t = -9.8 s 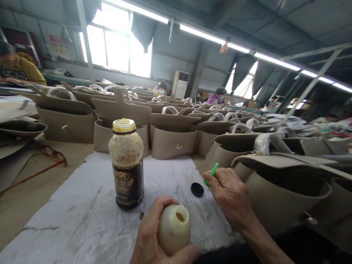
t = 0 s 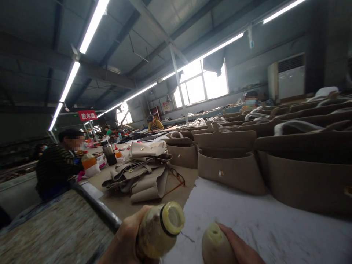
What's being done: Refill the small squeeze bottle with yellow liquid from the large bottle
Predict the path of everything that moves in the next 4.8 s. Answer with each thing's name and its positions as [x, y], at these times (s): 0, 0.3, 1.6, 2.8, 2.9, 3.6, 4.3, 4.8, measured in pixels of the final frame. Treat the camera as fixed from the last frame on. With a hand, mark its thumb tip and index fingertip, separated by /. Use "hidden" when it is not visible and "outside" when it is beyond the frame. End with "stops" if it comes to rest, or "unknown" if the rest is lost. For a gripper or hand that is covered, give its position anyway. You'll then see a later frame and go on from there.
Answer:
large plastic bottle with dark label: [151, 235] [157, 231] [161, 214] [166, 204] [166, 204] [167, 202] stops
left hand: [153, 254]/[160, 227] [161, 250]/[169, 219] [159, 217]/[169, 197] [167, 203]/[172, 191] [167, 203]/[173, 191] [168, 202]/[174, 189] stops

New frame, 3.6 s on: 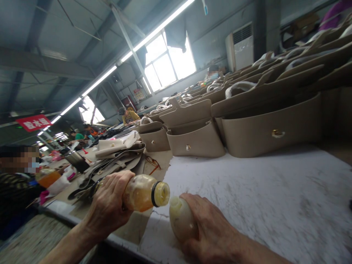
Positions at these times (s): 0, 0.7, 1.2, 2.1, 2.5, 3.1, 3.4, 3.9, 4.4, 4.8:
large plastic bottle with dark label: [128, 192] [128, 191] [127, 190] [128, 190] [126, 188] [127, 188] [127, 188] [126, 187] [122, 184] [120, 184]
left hand: [131, 192]/[134, 177] [132, 191]/[135, 176] [133, 190]/[133, 175] [133, 190]/[134, 175] [131, 187]/[133, 174] [130, 188]/[133, 174] [130, 188]/[133, 174] [131, 187]/[132, 173] [126, 186]/[129, 170] [125, 184]/[128, 170]
right hand: [195, 245]/[182, 212] [194, 246]/[181, 214] [194, 243]/[182, 213] [194, 245]/[180, 214] [193, 244]/[179, 207] [177, 256]/[178, 197] [200, 177]/[196, 189] [196, 178]/[196, 190] stops

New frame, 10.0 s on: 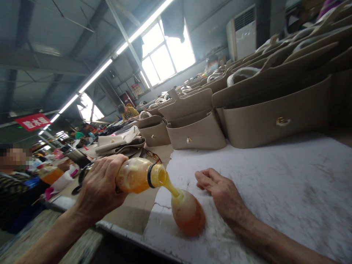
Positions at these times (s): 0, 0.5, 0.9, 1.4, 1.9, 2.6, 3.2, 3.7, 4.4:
left hand: [125, 174]/[130, 161] [125, 173]/[130, 161] [125, 174]/[130, 162] [131, 178]/[128, 164] stops

